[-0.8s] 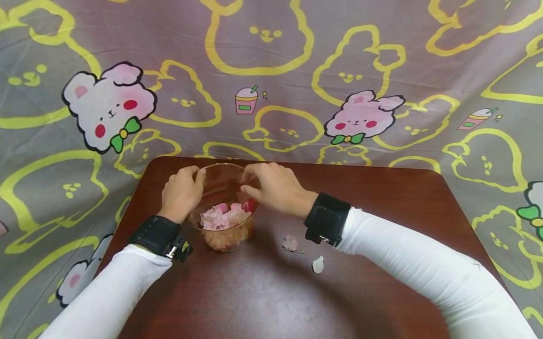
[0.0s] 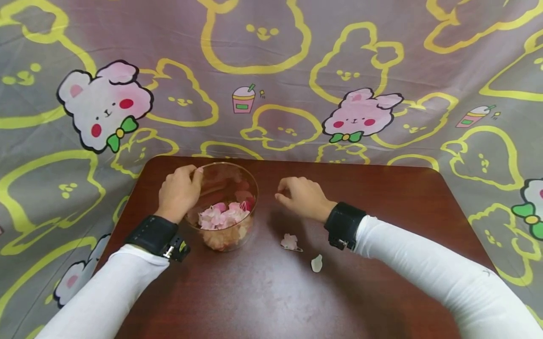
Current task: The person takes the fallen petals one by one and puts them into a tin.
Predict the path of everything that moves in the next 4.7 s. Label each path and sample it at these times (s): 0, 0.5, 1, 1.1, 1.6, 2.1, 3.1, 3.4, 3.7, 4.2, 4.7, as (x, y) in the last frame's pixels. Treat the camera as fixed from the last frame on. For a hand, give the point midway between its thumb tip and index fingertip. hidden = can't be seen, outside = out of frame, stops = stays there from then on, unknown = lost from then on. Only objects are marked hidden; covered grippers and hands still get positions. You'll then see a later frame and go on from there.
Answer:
pink petal with thin stem: (290, 243) (290, 243) (290, 244) (290, 242) (285, 219) (275, 190) (234, 203) hidden hidden hidden hidden
right hand: (266, 194) (276, 230) (281, 240) (281, 238) (273, 214) (262, 187) (224, 191) (225, 198) (233, 191) (265, 194) (291, 238)

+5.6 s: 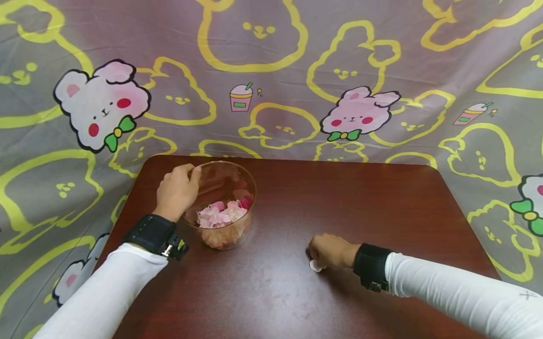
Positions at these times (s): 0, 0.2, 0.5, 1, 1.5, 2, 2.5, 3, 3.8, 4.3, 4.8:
small white petal: (315, 266) (312, 256) (300, 229) (276, 199) (247, 188) hidden hidden hidden hidden hidden hidden
left hand: (190, 170) (190, 170) (190, 170) (190, 170) (190, 171) (191, 170) (190, 172) (191, 173) (188, 156) (202, 149) (241, 176)
right hand: (303, 260) (299, 252) (288, 227) (267, 196) (239, 185) (226, 194) (226, 199) (233, 193) (252, 191) (265, 187) (281, 199)

